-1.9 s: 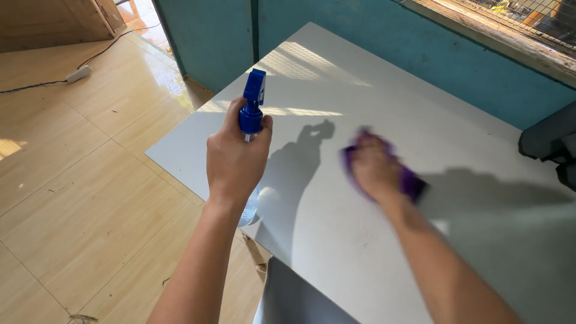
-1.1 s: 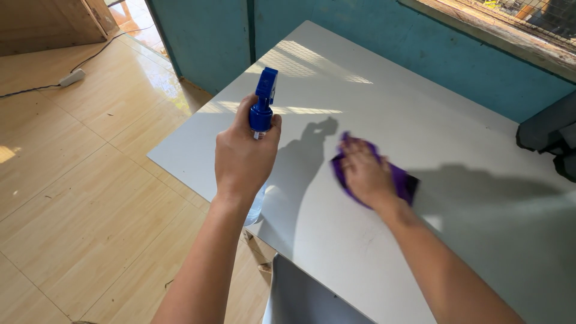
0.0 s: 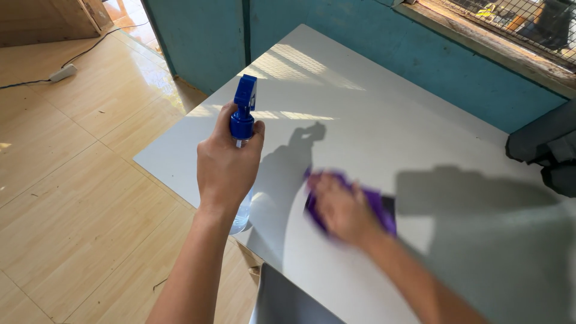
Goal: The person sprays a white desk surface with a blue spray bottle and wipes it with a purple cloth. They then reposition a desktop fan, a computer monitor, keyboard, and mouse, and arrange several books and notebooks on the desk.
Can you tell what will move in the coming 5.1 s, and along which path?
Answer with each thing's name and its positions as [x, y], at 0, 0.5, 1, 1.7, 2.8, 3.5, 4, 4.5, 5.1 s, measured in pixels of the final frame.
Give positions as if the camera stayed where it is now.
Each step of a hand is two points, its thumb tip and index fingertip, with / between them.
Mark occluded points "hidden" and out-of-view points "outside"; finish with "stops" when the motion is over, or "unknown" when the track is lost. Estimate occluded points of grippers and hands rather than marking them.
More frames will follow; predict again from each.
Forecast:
clear spray bottle with blue trigger head: [240, 151] [243, 148] [245, 147] [251, 150] [418, 310] [461, 272] [412, 232] [407, 225] [409, 222]
purple cloth: [347, 205] [369, 206] [348, 225] [363, 228] outside [535, 319] outside outside [442, 292]
left hand: [259, 126]/[238, 106] [261, 122]/[241, 101] [261, 118]/[242, 93] [268, 123]/[253, 97] [473, 309]/[472, 280] [492, 262]/[480, 231] [443, 211]/[424, 188] [437, 203]/[416, 181] [444, 201]/[421, 174]
right hand: [322, 206]/[311, 185] [341, 200]/[338, 176] [320, 224]/[308, 200] [337, 214]/[338, 189] outside [522, 286]/[526, 270] outside/[491, 293] outside/[404, 314] [412, 280]/[416, 249]

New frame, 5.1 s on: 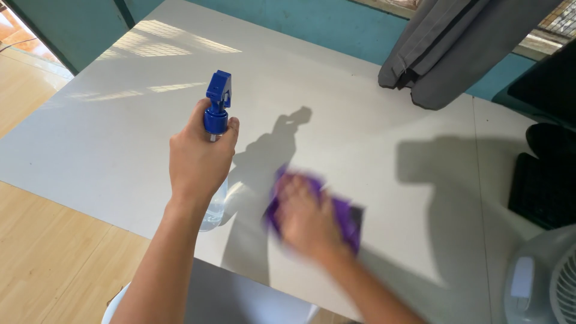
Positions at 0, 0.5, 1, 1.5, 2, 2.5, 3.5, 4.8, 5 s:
clear spray bottle with blue trigger head: [214, 148] [218, 149] [221, 148] [221, 149] [218, 146] [221, 149] [225, 154] [295, 193] [306, 195]
purple cloth: [311, 215] [340, 196] [351, 189] [392, 253] [300, 281] [363, 209] [415, 298] [410, 273] [451, 265]
left hand: [235, 120]/[218, 102] [237, 121]/[221, 102] [242, 122]/[224, 101] [244, 124]/[231, 105] [241, 121]/[227, 101] [242, 122]/[228, 101] [247, 129]/[230, 107] [333, 165]/[315, 138] [344, 174]/[329, 145]
right hand: [283, 212]/[287, 184] [312, 191]/[314, 164] [324, 179]/[333, 153] [360, 241]/[368, 210] [270, 306]/[254, 273] [334, 198]/[340, 172] [381, 279]/[391, 244] [377, 257]/[394, 226] [427, 233]/[453, 217]

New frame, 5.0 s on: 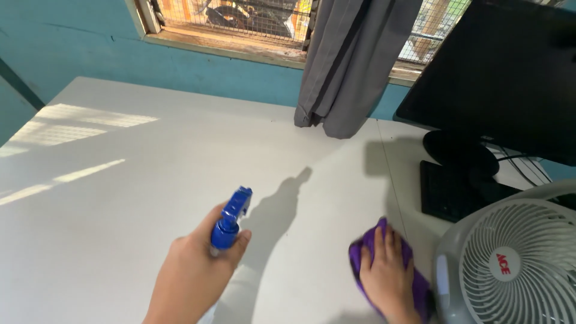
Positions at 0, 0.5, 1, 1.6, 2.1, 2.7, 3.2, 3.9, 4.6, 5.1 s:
clear spray bottle with blue trigger head: [217, 261] [254, 235] [288, 211] [240, 171] [225, 151] [223, 143] stops
purple cloth: [389, 273] [355, 254] [381, 227] [306, 217] [372, 183] [378, 210] [316, 226] [310, 163] [375, 145] [269, 172]
left hand: [251, 229]/[235, 203] [282, 215]/[271, 192] [319, 199]/[318, 194] [260, 150]/[243, 141] [241, 127]/[230, 127] [238, 119]/[227, 114] stops
right hand: [362, 248]/[381, 226] [332, 238]/[345, 214] [363, 211]/[381, 201] [283, 211]/[289, 188] [356, 162]/[373, 153] [359, 188]/[375, 174] [293, 219]/[302, 195] [292, 152]/[303, 137] [356, 124]/[371, 115] [246, 167]/[252, 147]

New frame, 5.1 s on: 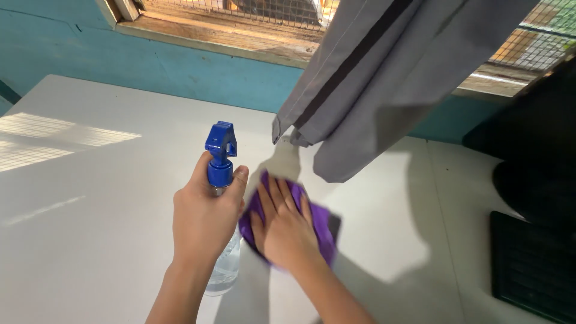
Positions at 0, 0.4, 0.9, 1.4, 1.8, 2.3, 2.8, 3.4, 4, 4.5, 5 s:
clear spray bottle with blue trigger head: [220, 206] [214, 203] [212, 204] [214, 201] [214, 200] [215, 201] [191, 214] [131, 274] [128, 212] [83, 221] [58, 225]
purple cloth: [287, 223] [399, 218] [336, 273] [449, 184] [407, 218] [355, 260] [270, 273] [330, 247] [226, 206] [299, 148] [273, 154]
left hand: [245, 170]/[232, 158] [237, 166]/[224, 154] [236, 168]/[221, 155] [237, 164]/[222, 146] [237, 165]/[223, 153] [239, 166]/[227, 152] [212, 177]/[200, 157] [180, 239]/[186, 218] [150, 180]/[141, 160] [102, 180]/[92, 180] [80, 182]/[73, 188]
right hand: [255, 216]/[265, 183] [371, 188]/[388, 174] [303, 255]/[319, 221] [428, 155]/[453, 144] [381, 192]/[398, 176] [322, 240]/[336, 209] [233, 273]/[238, 228] [302, 221]/[326, 198] [190, 204]/[201, 172] [274, 125]/[299, 111] [245, 137]/[264, 117]

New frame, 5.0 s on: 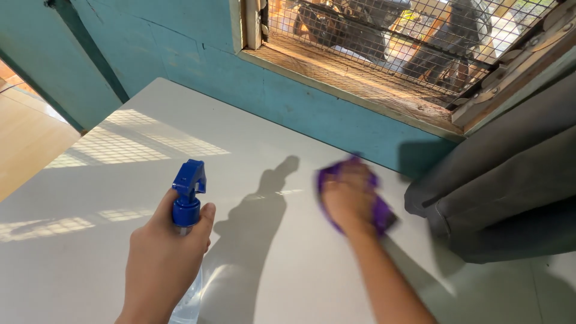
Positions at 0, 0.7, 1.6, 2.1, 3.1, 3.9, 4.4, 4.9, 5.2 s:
clear spray bottle with blue trigger head: [185, 243] [192, 239] [298, 189] [214, 234] [193, 260] [188, 254] [179, 256] stops
purple cloth: [354, 197] [300, 241] [330, 222] [366, 190] [364, 268] [351, 290] [317, 186] [361, 276] [305, 240]
left hand: [213, 205]/[198, 205] [222, 200]/[203, 189] [312, 173]/[313, 152] [243, 206]/[224, 187] [219, 229]/[205, 214] [215, 223]/[198, 210] [210, 216]/[188, 201] stops
right hand: [330, 175]/[349, 158] [268, 236]/[276, 202] [301, 205]/[311, 178] [336, 171]/[355, 153] [333, 254]/[343, 219] [312, 291]/[323, 245] [292, 173]/[308, 149] [329, 261]/[341, 224] [273, 229]/[288, 197]

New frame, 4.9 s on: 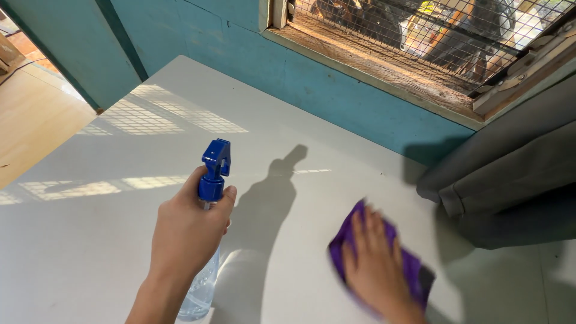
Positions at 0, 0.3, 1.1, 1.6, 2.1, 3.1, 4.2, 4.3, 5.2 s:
clear spray bottle with blue trigger head: [205, 225] [207, 226] [222, 227] [227, 244] outside outside outside outside outside
purple cloth: [378, 260] [323, 222] [324, 262] outside outside [433, 323] outside outside outside
left hand: [236, 187]/[215, 174] [238, 188]/[219, 174] [251, 194]/[233, 173] [257, 211]/[241, 183] [196, 302]/[179, 255] outside outside outside outside
right hand: [346, 244]/[359, 208] [292, 209]/[307, 179] [292, 251]/[309, 217] outside/[373, 309] outside [409, 295]/[418, 270] outside outside outside

